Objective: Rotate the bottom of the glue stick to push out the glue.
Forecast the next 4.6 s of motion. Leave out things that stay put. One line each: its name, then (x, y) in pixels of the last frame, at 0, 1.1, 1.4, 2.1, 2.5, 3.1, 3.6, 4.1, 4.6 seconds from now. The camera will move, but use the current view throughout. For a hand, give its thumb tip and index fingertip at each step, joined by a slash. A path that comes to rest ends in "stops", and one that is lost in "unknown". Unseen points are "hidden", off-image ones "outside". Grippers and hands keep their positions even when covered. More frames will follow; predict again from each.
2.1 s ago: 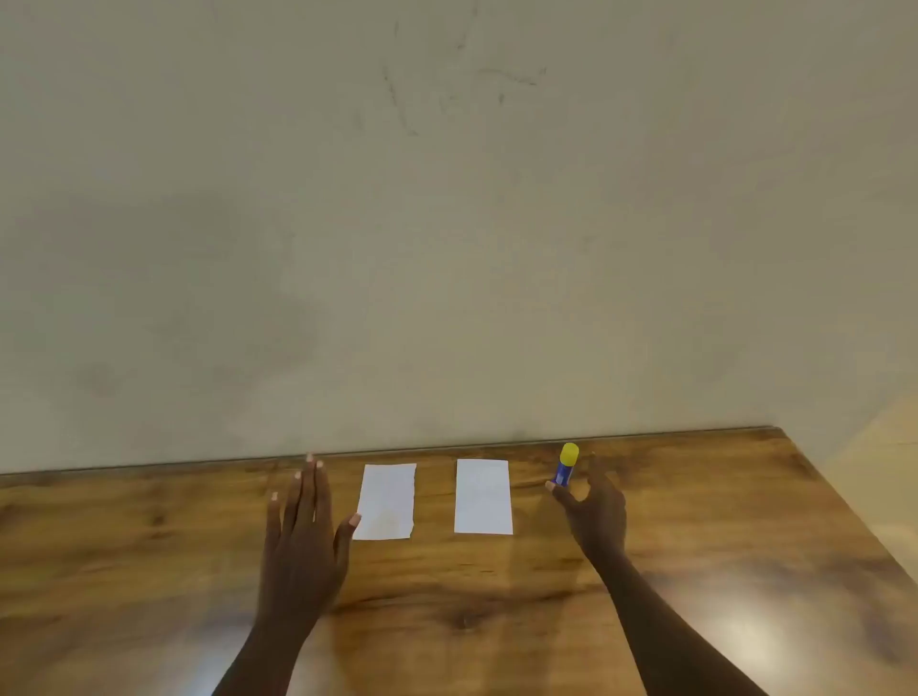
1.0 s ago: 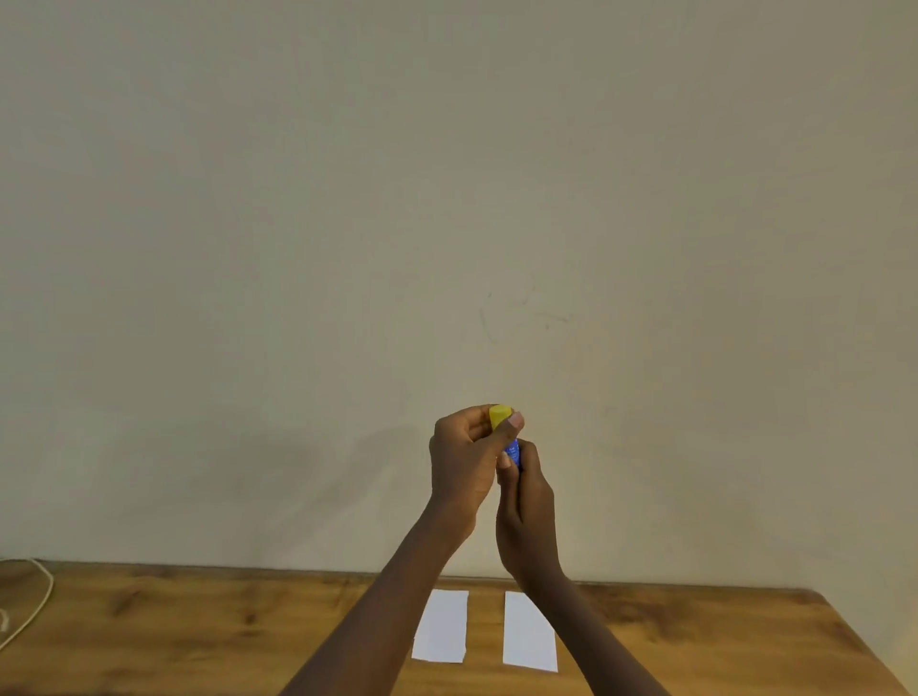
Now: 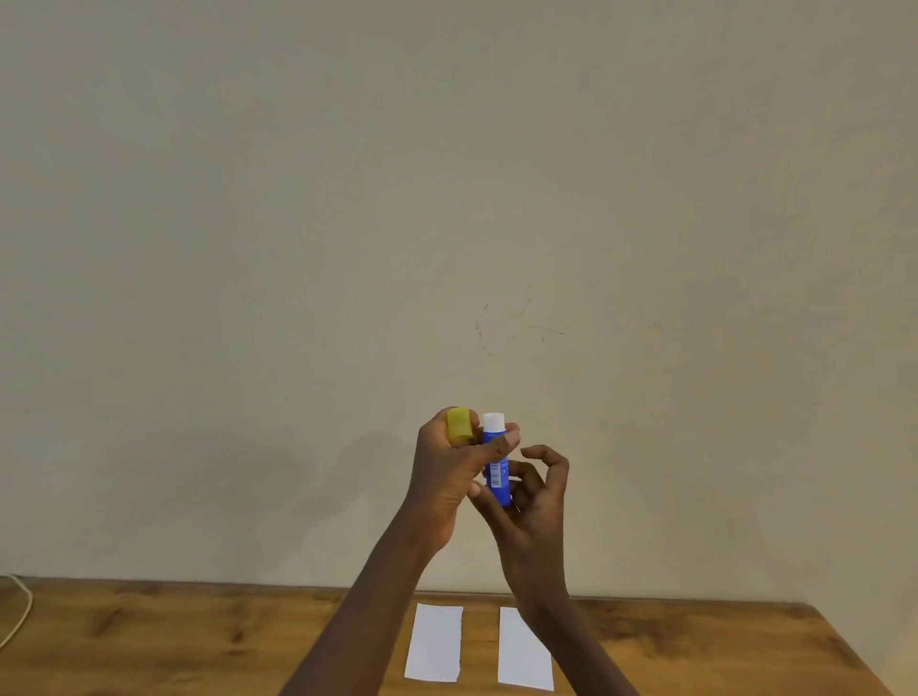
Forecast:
blue glue stick: (496, 464) (492, 459) (493, 459) (496, 462) (497, 458) (504, 453) (502, 452) (503, 447) (498, 445)
right hand: (472, 483)/(509, 453) (493, 480)/(509, 461) (485, 478)/(517, 459) (480, 482)/(523, 455) (479, 480)/(534, 450) (510, 475)/(518, 455) (504, 467)/(518, 444) (487, 465)/(523, 447) (476, 464)/(513, 438)

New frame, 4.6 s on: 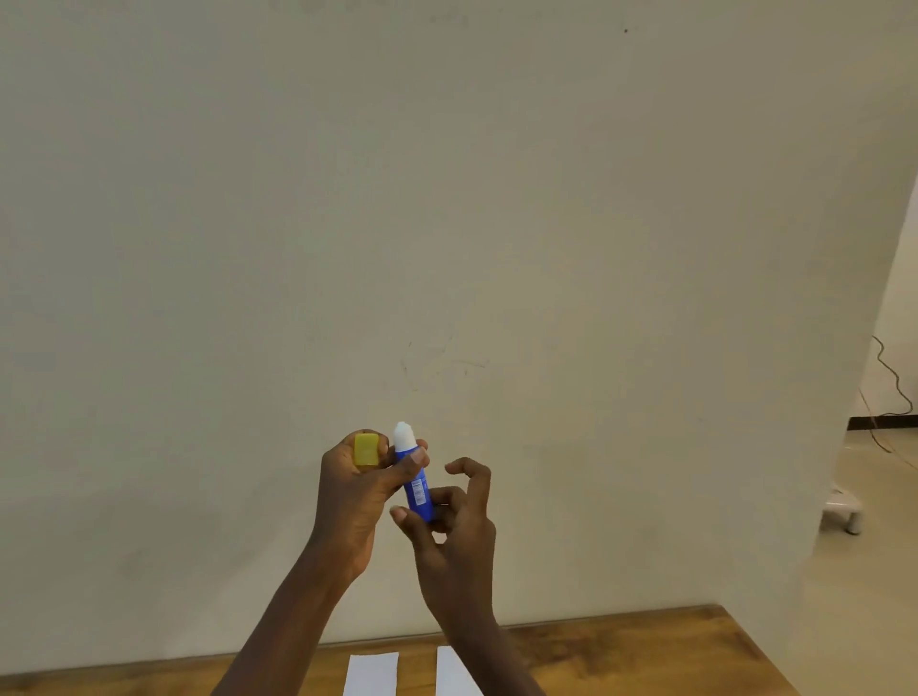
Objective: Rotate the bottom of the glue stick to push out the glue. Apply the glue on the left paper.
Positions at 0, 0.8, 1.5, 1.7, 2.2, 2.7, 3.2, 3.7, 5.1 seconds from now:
blue glue stick: (415, 479) (408, 485) (414, 481) (409, 484) (411, 519) (393, 672) outside outside outside
yellow glue stick cap: (366, 449) (366, 455) (373, 458) (369, 461) (370, 493) (333, 656) outside outside outside
white paper slip with ragged edge: (372, 679) (372, 679) (372, 679) (372, 679) (372, 679) (372, 679) outside outside outside
left hand: (416, 451)/(399, 459) (409, 455)/(391, 464) (420, 459)/(402, 469) (415, 462)/(396, 469) (419, 502)/(398, 509) (375, 653)/(358, 658) outside outside outside
right hand: (393, 500)/(427, 472) (404, 511)/(418, 491) (406, 507)/(430, 476) (393, 508)/(424, 470) (395, 546)/(428, 500) (376, 671)/(379, 665) outside outside/(387, 692) outside

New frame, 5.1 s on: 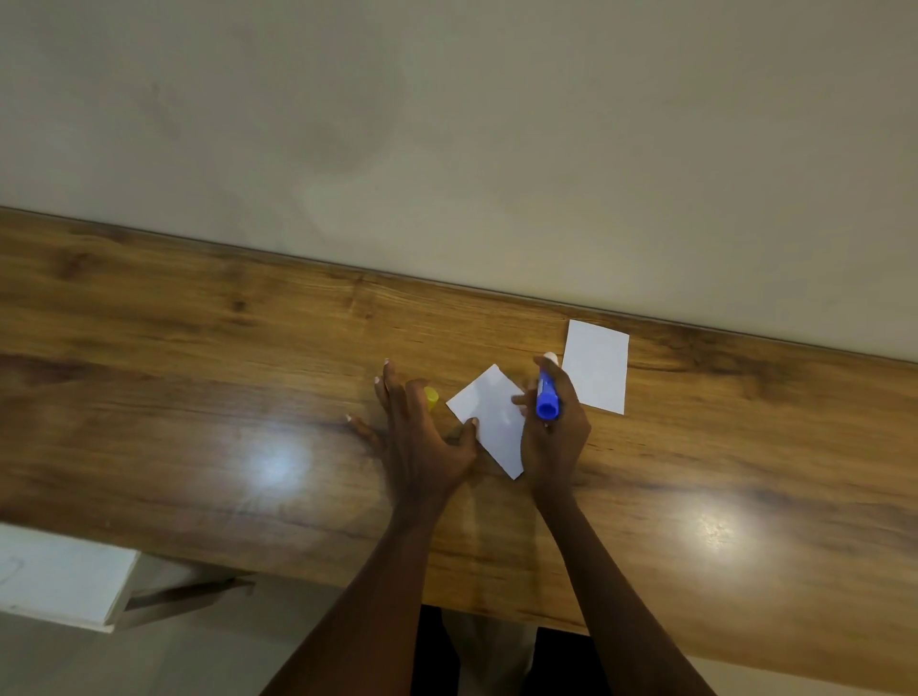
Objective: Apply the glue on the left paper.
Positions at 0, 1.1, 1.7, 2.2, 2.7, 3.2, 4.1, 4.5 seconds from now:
blue glue stick: (548, 392) (503, 404) (498, 410) (551, 410) (562, 411) (527, 399) (501, 386) (527, 407)
white paper slip with ragged edge: (498, 418) (499, 429) (500, 432) (505, 435) (501, 429) (501, 421) (495, 417) (493, 416)
right hand: (519, 390)/(538, 366) (483, 401)/(483, 399) (480, 407)/(484, 400) (523, 406)/(536, 394) (537, 410)/(557, 384) (509, 424)/(509, 380) (493, 417)/(482, 369) (499, 413)/(509, 384)

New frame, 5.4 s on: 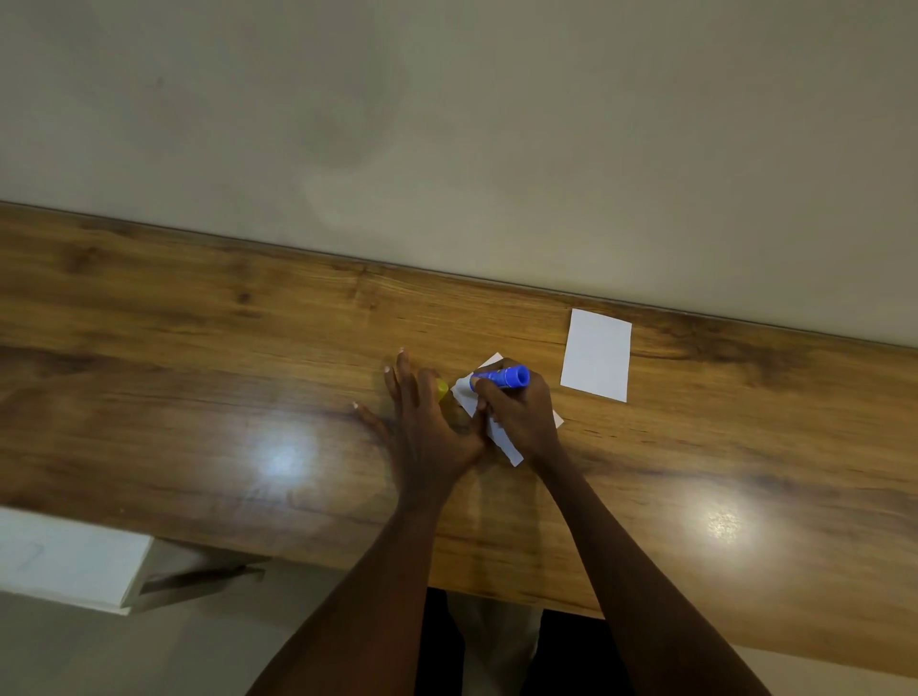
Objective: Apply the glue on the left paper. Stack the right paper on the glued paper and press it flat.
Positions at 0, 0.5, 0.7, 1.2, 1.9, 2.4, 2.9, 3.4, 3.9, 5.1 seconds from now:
blue glue stick: (499, 379) (506, 385) (522, 375) (525, 411) (533, 377) (501, 398) (523, 397) (564, 367) (533, 408) (565, 389)
left hand: (490, 411)/(436, 370) (483, 413)/(435, 373) (483, 412)/(437, 376) (484, 412)/(437, 373) (478, 412)/(438, 376) (489, 412)/(438, 373) (481, 414)/(441, 378) (476, 413)/(441, 381) (477, 415)/(439, 377) (466, 371)/(452, 365)
right hand: (477, 382)/(475, 382) (486, 384)/(491, 374) (500, 370)/(507, 363) (501, 417)/(516, 385) (504, 375)/(509, 348) (479, 394)/(479, 393) (500, 392)/(505, 382) (543, 360)/(548, 350) (509, 422)/(525, 385) (552, 400)/(561, 367)

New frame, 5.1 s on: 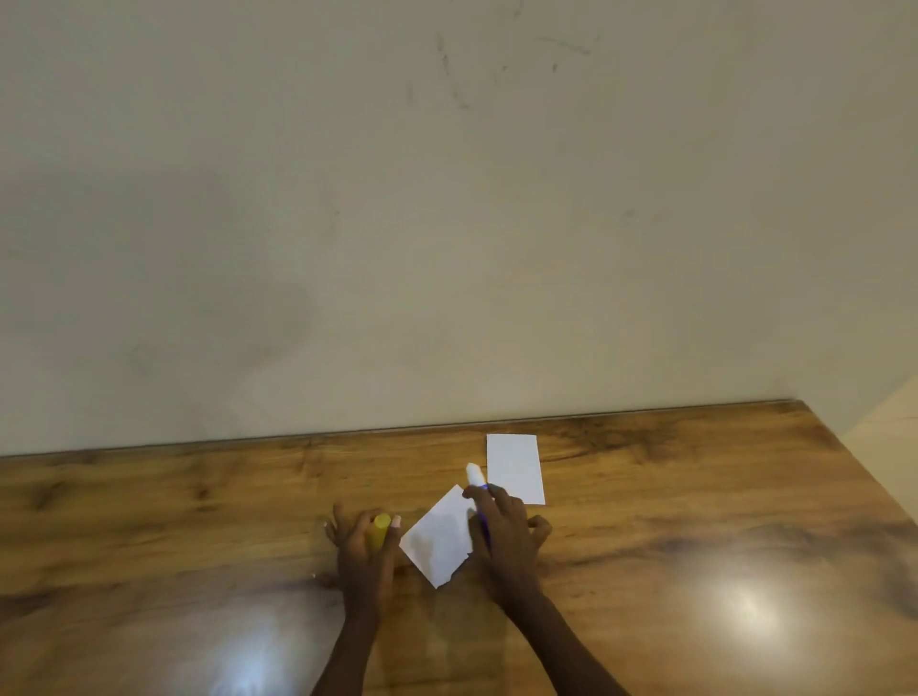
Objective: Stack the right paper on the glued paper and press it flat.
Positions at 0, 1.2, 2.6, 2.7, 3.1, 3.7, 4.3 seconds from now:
blue glue stick: (482, 507) (665, 505) stops
yellow glue stick cap: (380, 530) (566, 471) stops
white paper slip with straight edges: (515, 468) (515, 468) (481, 480) (467, 503) (448, 526) stops
left hand: (402, 512)/(392, 509) (578, 466)/(553, 437) (397, 559)/(386, 542) (405, 574)/(394, 559) (421, 581)/(401, 556) (429, 588)/(415, 556) (431, 585)/(414, 560)
right hand: (474, 519)/(476, 488) (678, 475)/(706, 414) (494, 490)/(511, 468) (481, 510)/(498, 485) (463, 526)/(480, 502) (462, 531)/(478, 507) (421, 598)/(420, 549)

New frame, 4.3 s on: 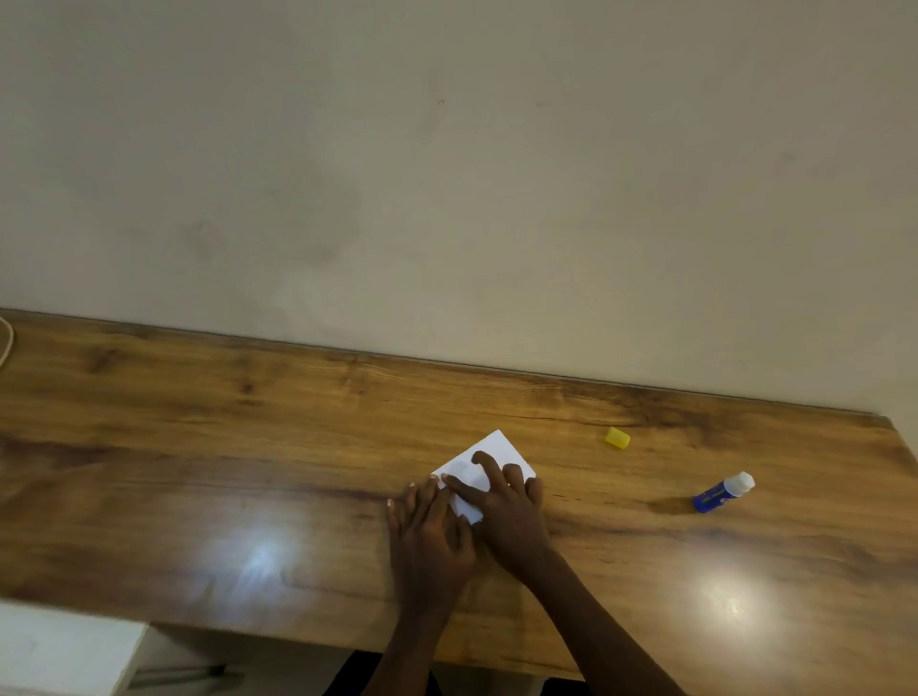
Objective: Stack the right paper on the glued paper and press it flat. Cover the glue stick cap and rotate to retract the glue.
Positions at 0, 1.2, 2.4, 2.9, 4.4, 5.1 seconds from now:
blue glue stick: (720, 494) (720, 494) (732, 484) (753, 287) (862, 16) outside
yellow glue stick cap: (617, 438) (617, 438) (621, 422) (617, 178) outside outside
white paper slip with straight edges: (483, 471) (488, 477) (510, 478) stops
left hand: (463, 520)/(446, 493) (455, 519)/(443, 490) (628, 421)/(620, 406) (629, 174)/(612, 167) outside outside
right hand: (450, 529)/(453, 483) (496, 517)/(477, 495) (704, 476)/(720, 472) (714, 263)/(719, 267) (841, 132)/(722, 178) (878, 79)/(771, 87)

